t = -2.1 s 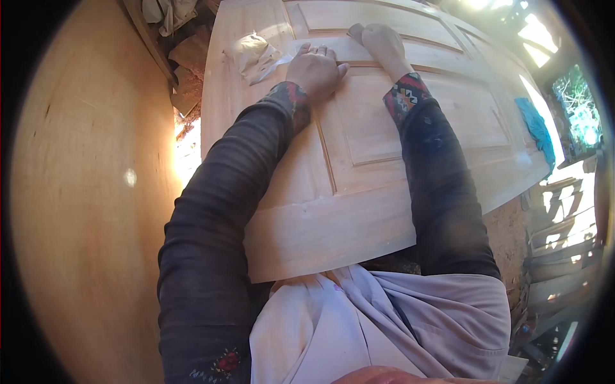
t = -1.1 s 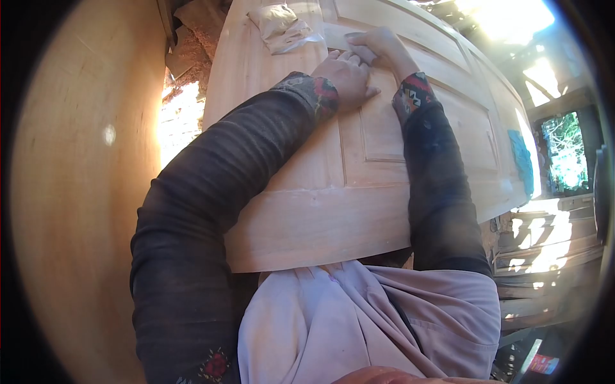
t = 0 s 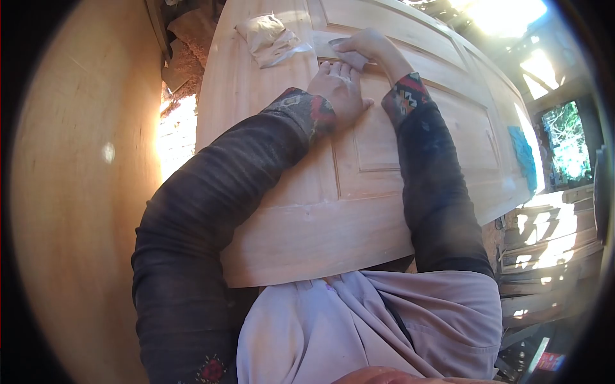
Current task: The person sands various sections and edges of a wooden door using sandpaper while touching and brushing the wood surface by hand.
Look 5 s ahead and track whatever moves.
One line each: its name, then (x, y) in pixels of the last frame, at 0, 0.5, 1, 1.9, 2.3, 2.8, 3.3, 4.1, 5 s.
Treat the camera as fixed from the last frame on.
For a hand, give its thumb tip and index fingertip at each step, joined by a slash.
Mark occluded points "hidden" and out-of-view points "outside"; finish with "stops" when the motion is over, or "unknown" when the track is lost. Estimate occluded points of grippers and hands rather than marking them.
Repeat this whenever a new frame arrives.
folded gray sandpaper: (351, 56) (346, 59) (376, 50) (355, 45) (326, 49) (344, 44) (317, 41) (321, 43) (341, 42)
left hand: (370, 97)/(352, 66) (368, 98)/(347, 64) (365, 97)/(341, 61) (368, 102)/(335, 64) (369, 102)/(333, 63) (367, 100)/(333, 63) (367, 102)/(335, 66) (358, 111)/(347, 117) (358, 108)/(350, 114)
right hand: (338, 45)/(350, 46) (333, 53)/(344, 46) (363, 38)/(376, 43) (330, 33)/(340, 33) (317, 38)/(322, 36) (332, 36)/(343, 33) (314, 23)/(318, 32) (307, 41)/(318, 41) (325, 32)/(335, 33)

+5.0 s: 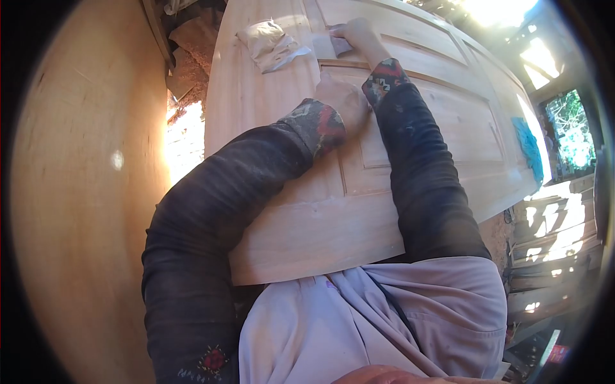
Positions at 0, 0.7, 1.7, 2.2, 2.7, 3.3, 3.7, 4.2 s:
folded gray sandpaper: (340, 42) (327, 51) (344, 59) (340, 59) (347, 57) (344, 60) (350, 50) (343, 61)
left hand: (360, 105)/(352, 112) (372, 103)/(346, 102) stops
right hand: (324, 34)/(334, 34) (318, 40)/(324, 38) (335, 46)/(351, 47) (332, 43)/(347, 46) (336, 43)/(351, 47) (333, 48)/(347, 51) (338, 40)/(351, 43) (331, 47)/(342, 48)

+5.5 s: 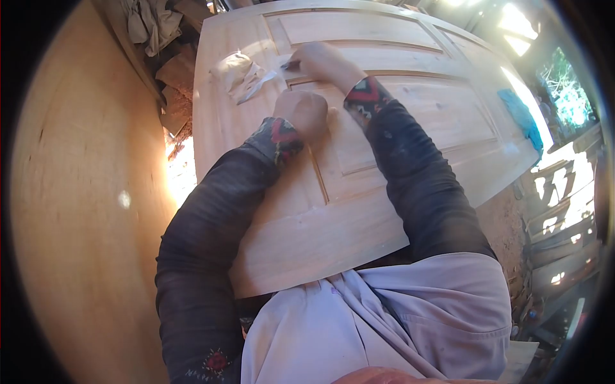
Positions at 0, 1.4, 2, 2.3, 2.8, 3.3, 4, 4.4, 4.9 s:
folded gray sandpaper: (292, 69) (342, 40) (336, 25) (324, 44) (298, 54) (286, 57) (294, 63) (294, 67) (282, 60)
left hand: (334, 112)/(311, 115) (330, 98)/(311, 92) (331, 73)/(308, 59) (326, 90)/(308, 69) (327, 101)/(303, 106) (326, 99)/(307, 98) (330, 104)/(305, 92) (327, 104)/(303, 92) (334, 115)/(297, 84)
right hand: (302, 59)/(303, 62) (348, 44)/(345, 45) (338, 29)/(341, 27) (324, 48)/(331, 49) (302, 58)/(307, 58) (287, 63)/(288, 57) (300, 72)/(299, 67) (298, 75)/(299, 69) (288, 65)/(293, 62)

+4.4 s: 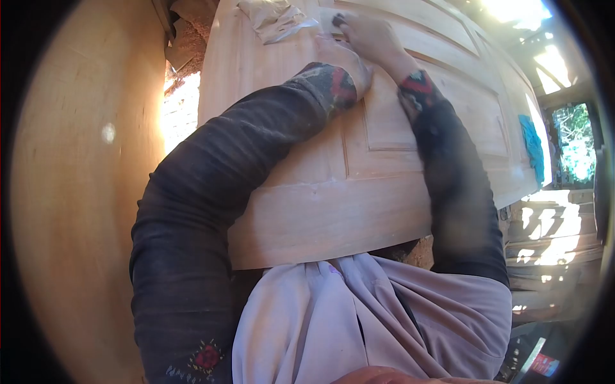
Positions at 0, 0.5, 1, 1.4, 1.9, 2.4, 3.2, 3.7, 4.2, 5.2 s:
folded gray sandpaper: (339, 20) (326, 11) (330, 16) (329, 15) (331, 26) (328, 13) (361, 15) (315, 23) (347, 28) (378, 28)
left hand: (367, 67)/(343, 48) (374, 81)/(342, 37) (374, 80)/(340, 37) (375, 83)/(340, 35) (375, 85)/(342, 39) (375, 86)/(340, 38) (377, 85)/(341, 42) (378, 92)/(339, 74) stops
right hand: (343, 29)/(343, 24) (332, 17)/(336, 16) (330, 21)/(336, 20) (331, 21)/(339, 23) (335, 31)/(341, 32) (334, 19)/(340, 20) (358, 21)/(354, 13) (334, 30)/(319, 23) (359, 37)/(354, 27) (379, 36)/(376, 31)

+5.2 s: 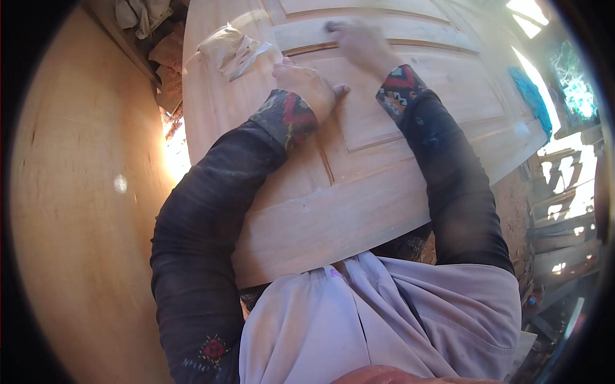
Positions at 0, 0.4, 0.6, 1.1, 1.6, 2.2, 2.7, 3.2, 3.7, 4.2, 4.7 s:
folded gray sandpaper: (332, 27) (411, 27) (333, 25) (391, 20) (378, 18) (354, 18) (361, 5) (376, 31) (360, 40) (377, 38) (379, 43)
left hand: (343, 89)/(303, 83) (351, 57)/(321, 22) (340, 39)/(311, 19) (323, 44)/(288, 28) (332, 54)/(310, 37) (338, 57)/(309, 31) (355, 85)/(334, 60) (351, 77)/(314, 45) (357, 79)/(322, 49) (345, 64)/(306, 32) (343, 66)/(308, 34)
right hand: (334, 35)/(332, 31) (401, 32)/(400, 33) (340, 31)/(336, 27) (382, 25)/(381, 23) (377, 24)/(374, 20) (358, 22)/(355, 17) (360, 12)/(366, 14) (371, 22)/(379, 25) (353, 28)/(359, 30) (366, 32)/(381, 35) (375, 35)/(385, 34)

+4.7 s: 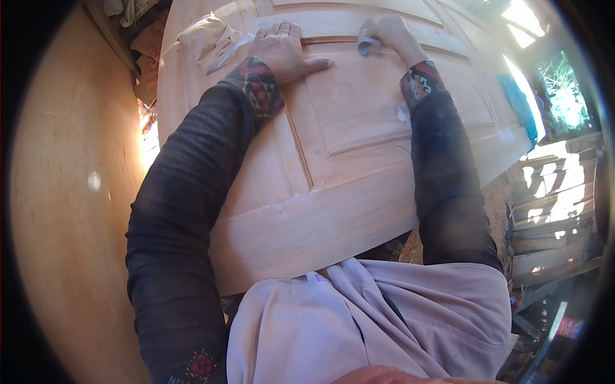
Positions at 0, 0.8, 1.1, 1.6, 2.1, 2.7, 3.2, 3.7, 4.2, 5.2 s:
folded gray sandpaper: (367, 40) (347, 39) (344, 42) (364, 37) (350, 41) (353, 28) (343, 32) (352, 30) (363, 33) (384, 39)
left hand: (328, 62)/(293, 27) (329, 62)/(297, 28) (329, 63)/(299, 28) (328, 64)/(298, 29) (330, 63)/(300, 28) (329, 64)/(299, 31) (329, 63)/(302, 31) (328, 61)/(301, 29) (327, 63)/(303, 30) (327, 63)/(309, 30)
right hand: (364, 32)/(375, 32) (361, 24)/(360, 32) (340, 32)/(350, 33) (357, 33)/(367, 28) (347, 31)/(359, 33) (357, 28)/(353, 22) (346, 30)/(345, 29) (355, 27)/(359, 25) (361, 28)/(366, 27) (382, 25)/(387, 28)

